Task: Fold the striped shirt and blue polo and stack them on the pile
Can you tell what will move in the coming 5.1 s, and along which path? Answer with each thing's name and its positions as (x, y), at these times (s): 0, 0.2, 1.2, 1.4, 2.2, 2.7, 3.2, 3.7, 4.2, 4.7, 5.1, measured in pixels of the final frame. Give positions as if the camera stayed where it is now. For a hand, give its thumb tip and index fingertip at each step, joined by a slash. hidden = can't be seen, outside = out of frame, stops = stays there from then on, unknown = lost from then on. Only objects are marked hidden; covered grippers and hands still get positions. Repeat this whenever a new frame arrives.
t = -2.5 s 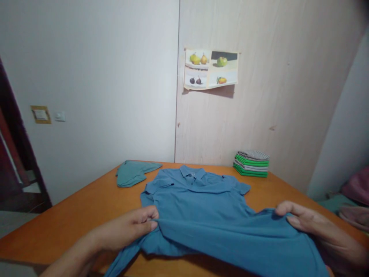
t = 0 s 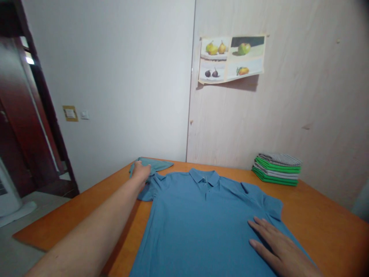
blue polo shirt: (208, 229) (207, 227) (218, 221) (217, 217) (209, 207) stops
left hand: (154, 164)/(151, 161) (169, 170)/(167, 167) (200, 182)/(199, 182) (198, 179)/(199, 181) (200, 180)/(199, 181) (202, 179)/(202, 181) (201, 183)/(202, 185) (209, 194)/(205, 191) (210, 196)/(205, 191) (202, 191)/(203, 192) (204, 194)/(208, 194)
right hand: (253, 244)/(249, 224) (253, 245)/(249, 224) (279, 197)/(280, 200) (276, 187)/(277, 187) unknown

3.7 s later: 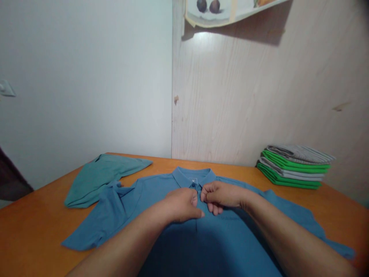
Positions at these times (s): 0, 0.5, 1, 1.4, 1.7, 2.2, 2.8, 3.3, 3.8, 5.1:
left hand: (202, 216)/(194, 209) (202, 219)/(195, 210) (190, 212)/(191, 213) (194, 216)/(199, 215) (194, 218)/(199, 217) (195, 214)/(200, 212) (202, 211)/(202, 208) (198, 212)/(199, 206) (200, 212)/(199, 200) (192, 204)/(198, 199)
right hand: (207, 202)/(203, 202) (205, 199)/(206, 198) (208, 214)/(208, 214) (211, 218)/(210, 219) (211, 217)/(210, 219) (209, 213)/(209, 215) (206, 214)/(206, 215) (206, 216)/(206, 215) (205, 216)/(206, 215) (211, 205)/(209, 208)

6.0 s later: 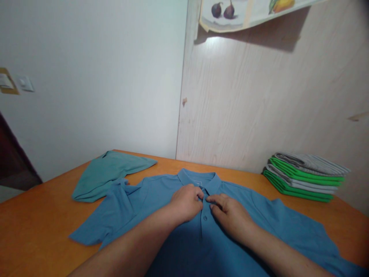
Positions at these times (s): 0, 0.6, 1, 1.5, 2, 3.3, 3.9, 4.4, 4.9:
left hand: (198, 204)/(204, 201) (199, 201)/(204, 201) (202, 203)/(206, 201) (205, 201)/(206, 200) (203, 203)/(204, 199) (205, 201)/(202, 191) (199, 202)/(204, 193) (195, 195)/(199, 195) (195, 194)/(197, 190)
right hand: (213, 206)/(205, 201) (211, 202)/(204, 201) (210, 202)/(208, 206) (210, 204)/(208, 207) (208, 205)/(210, 204) (207, 206)/(209, 207) (209, 200)/(210, 205) (213, 197)/(207, 191) (211, 200)/(204, 192)

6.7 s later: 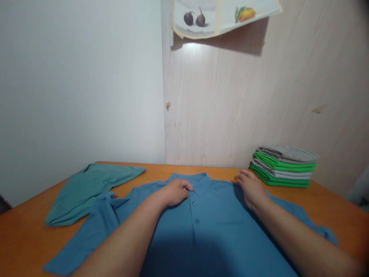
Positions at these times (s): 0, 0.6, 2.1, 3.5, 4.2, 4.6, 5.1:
left hand: (185, 195)/(193, 194) (185, 195)/(193, 193) (181, 201)/(178, 205) (188, 195)/(192, 195) (193, 193)/(193, 194) stops
right hand: (232, 174)/(232, 171) (228, 178)/(230, 172) (194, 194)/(193, 193) (203, 196)/(199, 195) (199, 193)/(199, 194) (198, 191)/(198, 191) (198, 192)/(198, 190)

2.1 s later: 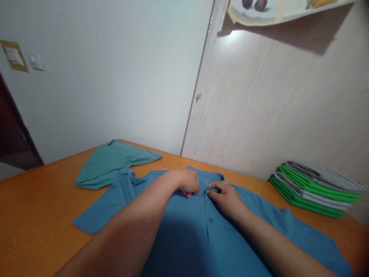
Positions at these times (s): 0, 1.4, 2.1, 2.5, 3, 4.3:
left hand: (196, 195)/(193, 197) (202, 190)/(206, 191) (206, 190)/(207, 191) (208, 190)/(209, 191) (207, 190)/(211, 189) (207, 190)/(209, 185)
right hand: (208, 191)/(207, 190) (218, 195)/(215, 194) (215, 192)/(214, 192) (214, 189)/(214, 189) (214, 190)/(214, 189) (214, 194)/(212, 193)

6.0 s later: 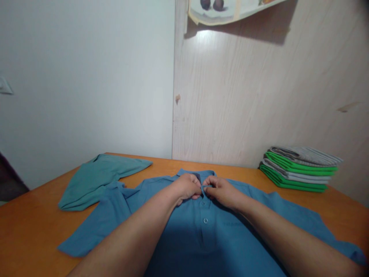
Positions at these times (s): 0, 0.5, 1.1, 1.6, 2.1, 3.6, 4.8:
left hand: (200, 195)/(200, 190) (199, 191)/(201, 188) (198, 193)/(200, 188) (198, 193)/(200, 188) (201, 189)/(201, 189) (199, 191)/(199, 180) (199, 191)/(202, 183)

